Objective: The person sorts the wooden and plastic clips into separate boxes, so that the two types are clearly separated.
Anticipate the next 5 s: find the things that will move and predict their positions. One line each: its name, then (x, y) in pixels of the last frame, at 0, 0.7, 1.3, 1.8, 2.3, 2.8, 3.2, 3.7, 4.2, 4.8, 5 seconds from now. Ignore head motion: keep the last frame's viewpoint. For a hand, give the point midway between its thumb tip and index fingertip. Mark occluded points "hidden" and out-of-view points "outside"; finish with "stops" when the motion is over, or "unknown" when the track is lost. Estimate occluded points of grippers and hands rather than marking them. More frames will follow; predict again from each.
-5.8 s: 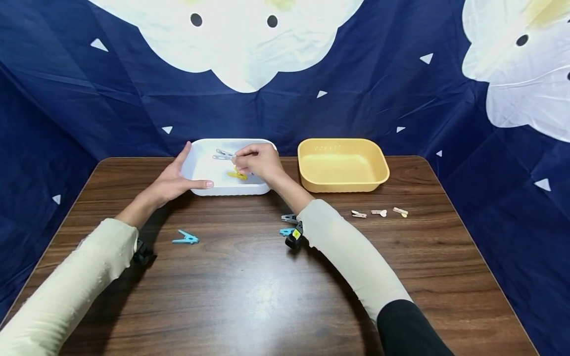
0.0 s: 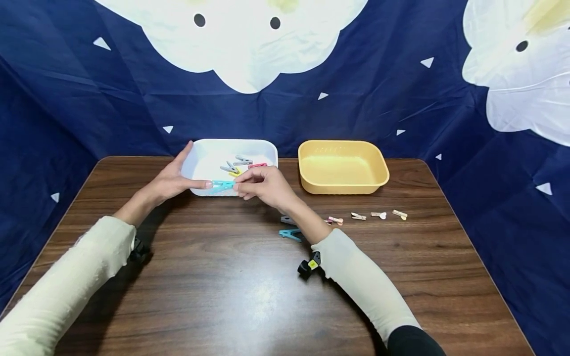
blue plastic clip: (224, 186) (226, 164) (224, 169) (220, 179) stops
right hand: (226, 187) (227, 166) (219, 162) (218, 167) (224, 175) (238, 184) (251, 189) (264, 197) (283, 202) (304, 203) (309, 205)

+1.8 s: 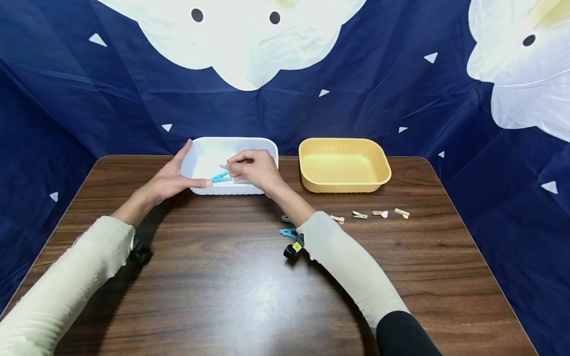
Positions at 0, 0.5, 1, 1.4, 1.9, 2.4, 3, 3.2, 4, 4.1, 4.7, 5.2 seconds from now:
right hand: (218, 165) (224, 173) (238, 183) (251, 187) (264, 196) (283, 201) (304, 202) (309, 204) (327, 222) (329, 224) (331, 237) (333, 237)

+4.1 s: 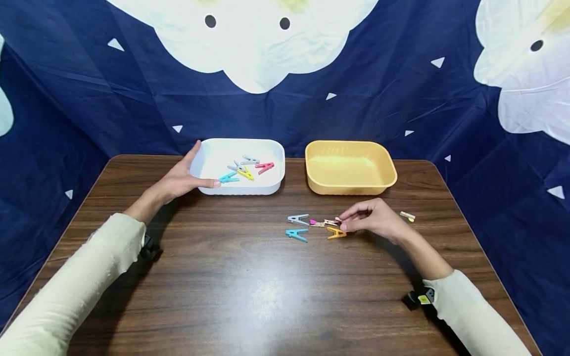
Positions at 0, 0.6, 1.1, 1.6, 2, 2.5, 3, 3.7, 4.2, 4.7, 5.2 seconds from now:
orange plastic clip: (338, 233) (337, 233) (337, 234) (338, 234) (336, 232) (331, 223) (329, 208) (327, 175) (320, 162) (303, 155) (285, 156)
right hand: (334, 225) (337, 238) (339, 238) (337, 238) (337, 235) (332, 225) (329, 211) (328, 179) (321, 165) (304, 159) (284, 161)

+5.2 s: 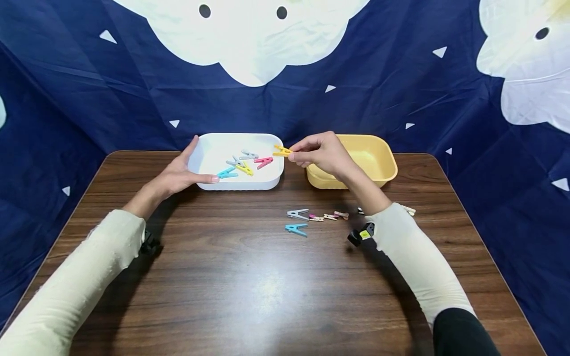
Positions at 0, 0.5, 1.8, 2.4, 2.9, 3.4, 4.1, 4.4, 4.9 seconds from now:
orange plastic clip: (283, 151) (270, 154) (261, 175) stops
right hand: (282, 156) (267, 158) (267, 154) (278, 159) (285, 171) (294, 184) (299, 202) (300, 207) (295, 210)

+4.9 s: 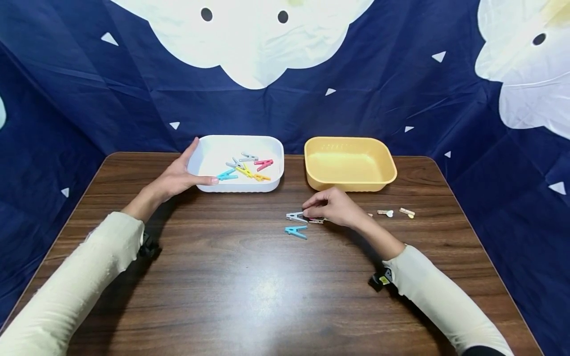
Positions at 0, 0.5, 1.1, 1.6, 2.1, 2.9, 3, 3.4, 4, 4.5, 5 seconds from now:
gray plastic clip: (296, 216) (296, 216) (292, 212) (285, 204) (282, 189) (274, 165) (272, 163) (265, 158) (268, 169) stops
right hand: (295, 212) (294, 214) (291, 212) (285, 204) (282, 190) (273, 164) (273, 162) (265, 157) (265, 159) (268, 166) (274, 184)

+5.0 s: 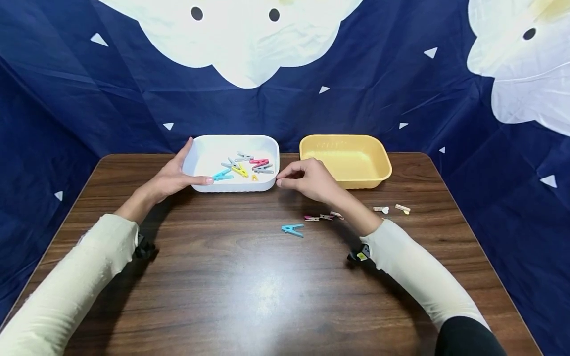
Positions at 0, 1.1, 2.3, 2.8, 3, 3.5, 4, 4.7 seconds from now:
blue plastic clip: (292, 229) (292, 229) (292, 230) (286, 219) (280, 211) (262, 181) (255, 159) (246, 151)
right hand: (269, 183) (288, 219) (291, 228) (285, 217) (279, 209) (262, 181) (256, 162) (246, 153)

